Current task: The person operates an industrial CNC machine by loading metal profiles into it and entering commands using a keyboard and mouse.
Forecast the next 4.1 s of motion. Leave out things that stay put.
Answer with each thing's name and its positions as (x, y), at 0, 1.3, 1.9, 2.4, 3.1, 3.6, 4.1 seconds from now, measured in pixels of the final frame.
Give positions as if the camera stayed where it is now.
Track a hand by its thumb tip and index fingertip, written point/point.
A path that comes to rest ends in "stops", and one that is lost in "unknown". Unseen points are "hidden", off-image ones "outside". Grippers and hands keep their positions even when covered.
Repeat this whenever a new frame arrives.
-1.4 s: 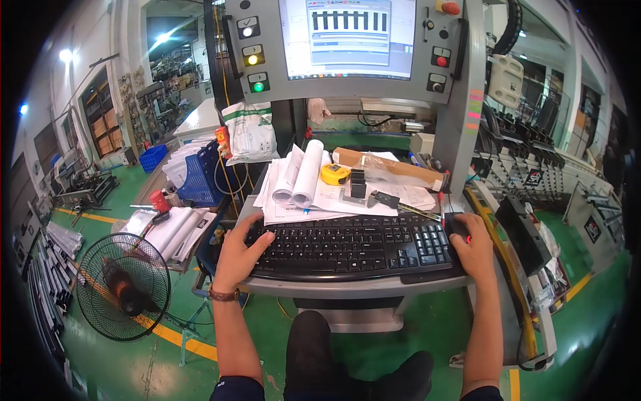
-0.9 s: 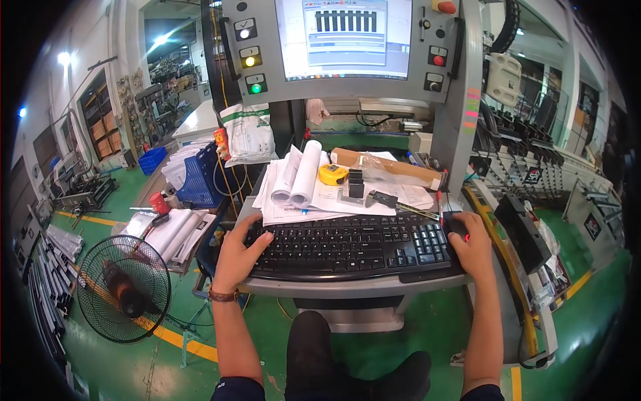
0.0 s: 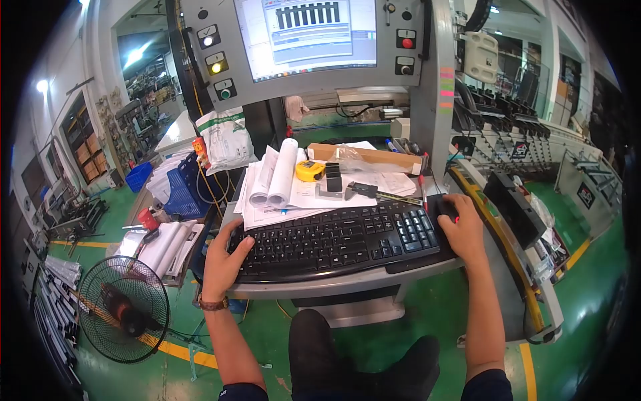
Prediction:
right hand: (446, 217)/(448, 199) (442, 217)/(447, 199) (445, 217)/(443, 210) (423, 229)/(418, 223) (377, 242)/(371, 234) (446, 214)/(453, 195) (440, 218)/(445, 197)

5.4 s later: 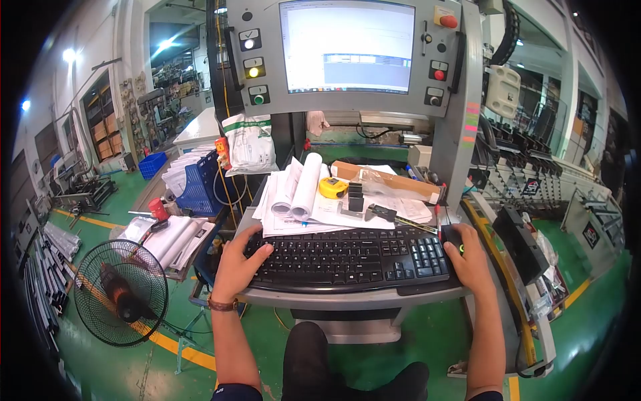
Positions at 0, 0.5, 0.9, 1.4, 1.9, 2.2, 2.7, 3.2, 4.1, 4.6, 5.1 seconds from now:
black computer mouse: (452, 239) (451, 239) (452, 238) (456, 239) (456, 239) (452, 237) (452, 238) (451, 237) (451, 237) (453, 239) (465, 236)
left hand: (270, 249)/(258, 228) (269, 249)/(258, 229) (270, 249)/(258, 228) (270, 249)/(258, 228) (270, 249)/(258, 228) (270, 249)/(258, 228) (270, 249)/(258, 228) (270, 249)/(258, 228) (270, 249)/(258, 228) (264, 245)/(252, 228) (378, 347)/(383, 342)
right hand: (450, 246)/(456, 227) (449, 245)/(455, 228) (449, 246)/(457, 225) (455, 248)/(460, 230) (454, 246)/(459, 228) (452, 245)/(457, 227) (452, 244)/(457, 228) (450, 243)/(456, 226) (450, 243)/(455, 226) (453, 244)/(457, 228) (456, 242)/(471, 219)

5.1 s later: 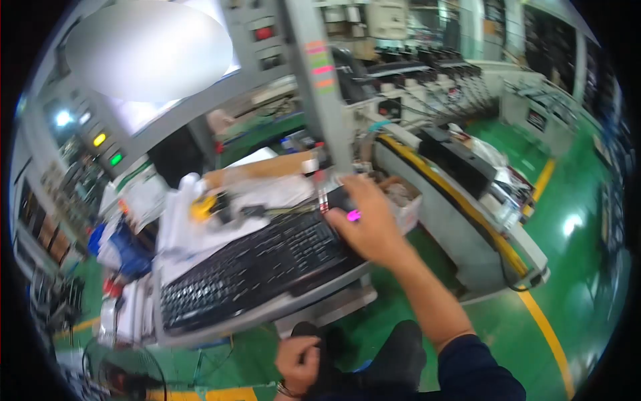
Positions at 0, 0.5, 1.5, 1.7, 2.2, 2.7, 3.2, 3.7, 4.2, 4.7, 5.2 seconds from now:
black computer mouse: (343, 205) (377, 193) hidden hidden hidden hidden hidden hidden hidden hidden hidden
long black aluminium profile: hidden hidden (423, 58) (423, 58) (423, 58) (423, 58) (423, 58) (423, 58) (403, 50) (391, 65) (401, 52)
left hand: (309, 349)/(310, 343) (433, 344)/(436, 331) (586, 290)/(578, 289) (600, 246)/(592, 246) (581, 194)/(573, 196) (553, 155)/(546, 160) (500, 101)/(494, 106) (470, 88)/(466, 93) (427, 67)/(423, 71) (408, 60)/(405, 64) (406, 48)/(405, 53)
right hand: (332, 216)/(343, 180) (443, 245)/(445, 224) (582, 327)/(576, 333) (594, 302)/(589, 309) (600, 234)/(598, 239) (572, 159)/(571, 163) (535, 132)/(536, 135) (465, 76)/(465, 79) (410, 53)/(408, 54) (393, 62)/(393, 63) (400, 52)/(401, 55)

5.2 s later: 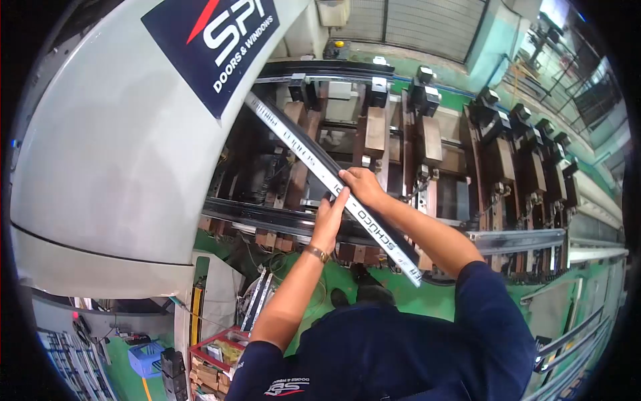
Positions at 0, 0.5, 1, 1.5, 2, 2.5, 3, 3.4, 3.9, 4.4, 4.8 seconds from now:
long black aluminium profile: (333, 180) (369, 162) (365, 112) (351, 108) (351, 108) (351, 108) (351, 108) (351, 108) (371, 113) (352, 85) (334, 67)
black aluminium profile: (316, 70) (316, 70) (316, 70) (322, 70) (337, 58) (332, 134) (292, 189) (286, 200) (318, 214) stops
left hand: (346, 191)/(342, 194) (359, 188)/(346, 152) (346, 131)/(360, 99) (341, 123)/(349, 93) (304, 208)/(280, 180) (300, 246)/(302, 249) (308, 232)/(309, 237) (307, 229)/(310, 232) (303, 223)/(300, 221) (329, 140)/(327, 137) (347, 101)/(348, 105)
right hand: (340, 171)/(343, 181) (398, 159)/(399, 158) (409, 98)/(412, 97) (340, 62)/(345, 58) (366, 48)/(371, 45) (389, 133)/(398, 132) (334, 188)/(343, 188) (333, 194)/(339, 187) (405, 107)/(414, 107) (385, 78)/(398, 79) (347, 55)/(357, 54)

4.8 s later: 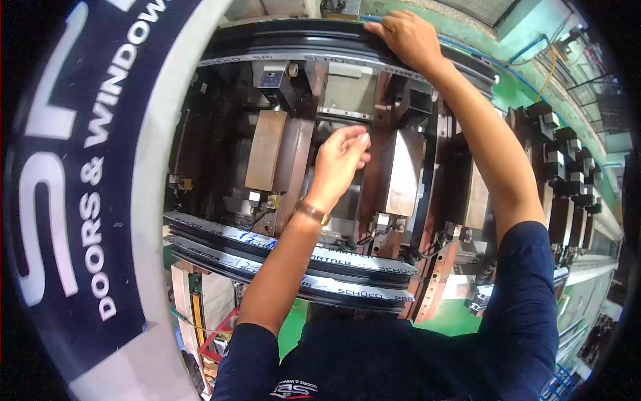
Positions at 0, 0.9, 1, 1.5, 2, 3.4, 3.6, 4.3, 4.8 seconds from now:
long black aluminium profile: (340, 45) (311, 46) (313, 45) (340, 43) (342, 47) (354, 43) (355, 43) (339, 48) (421, 247)
left hand: (365, 135)/(364, 131) (368, 61)/(374, 67) (366, 58)/(371, 66) (364, 55)/(364, 64) (358, 54)/(348, 66) (353, 54)/(352, 60) (355, 53)/(351, 60) (352, 50)/(351, 56) (452, 309)/(460, 301)
right hand: (368, 30)/(385, 28) (320, 26)/(338, 30) (321, 27)/(337, 26) (555, 243)/(562, 242) (485, 304)/(480, 294) (495, 295)/(488, 292) (496, 295)/(488, 292) (422, 362)/(415, 360) (366, 389)/(364, 386)

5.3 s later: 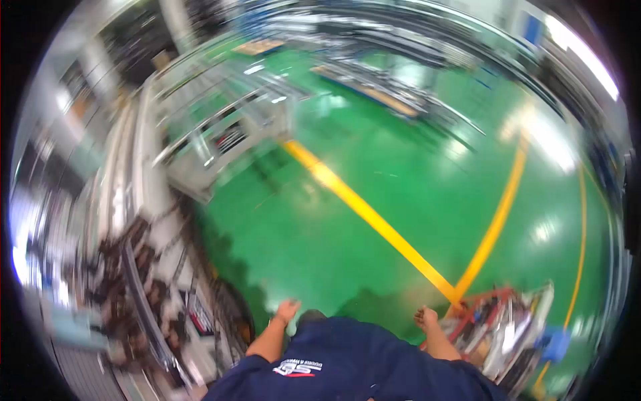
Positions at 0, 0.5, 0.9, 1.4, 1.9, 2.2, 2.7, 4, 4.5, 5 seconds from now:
left hand: (300, 303)/(294, 301) (354, 248)/(348, 250) (444, 162)/(441, 165) (490, 204)/(486, 203) (540, 200)/(537, 200) (570, 219)/(568, 220) (571, 254)/(569, 252) unknown
right hand: (422, 304)/(416, 308) (436, 308)/(430, 313) (479, 276)/(473, 280) (522, 272)/(518, 274) (544, 266)/(541, 266) (554, 274)/(549, 275) (564, 312)/(563, 309) (547, 352)/(546, 351) (546, 347)/(544, 346) (556, 364)/(553, 364)

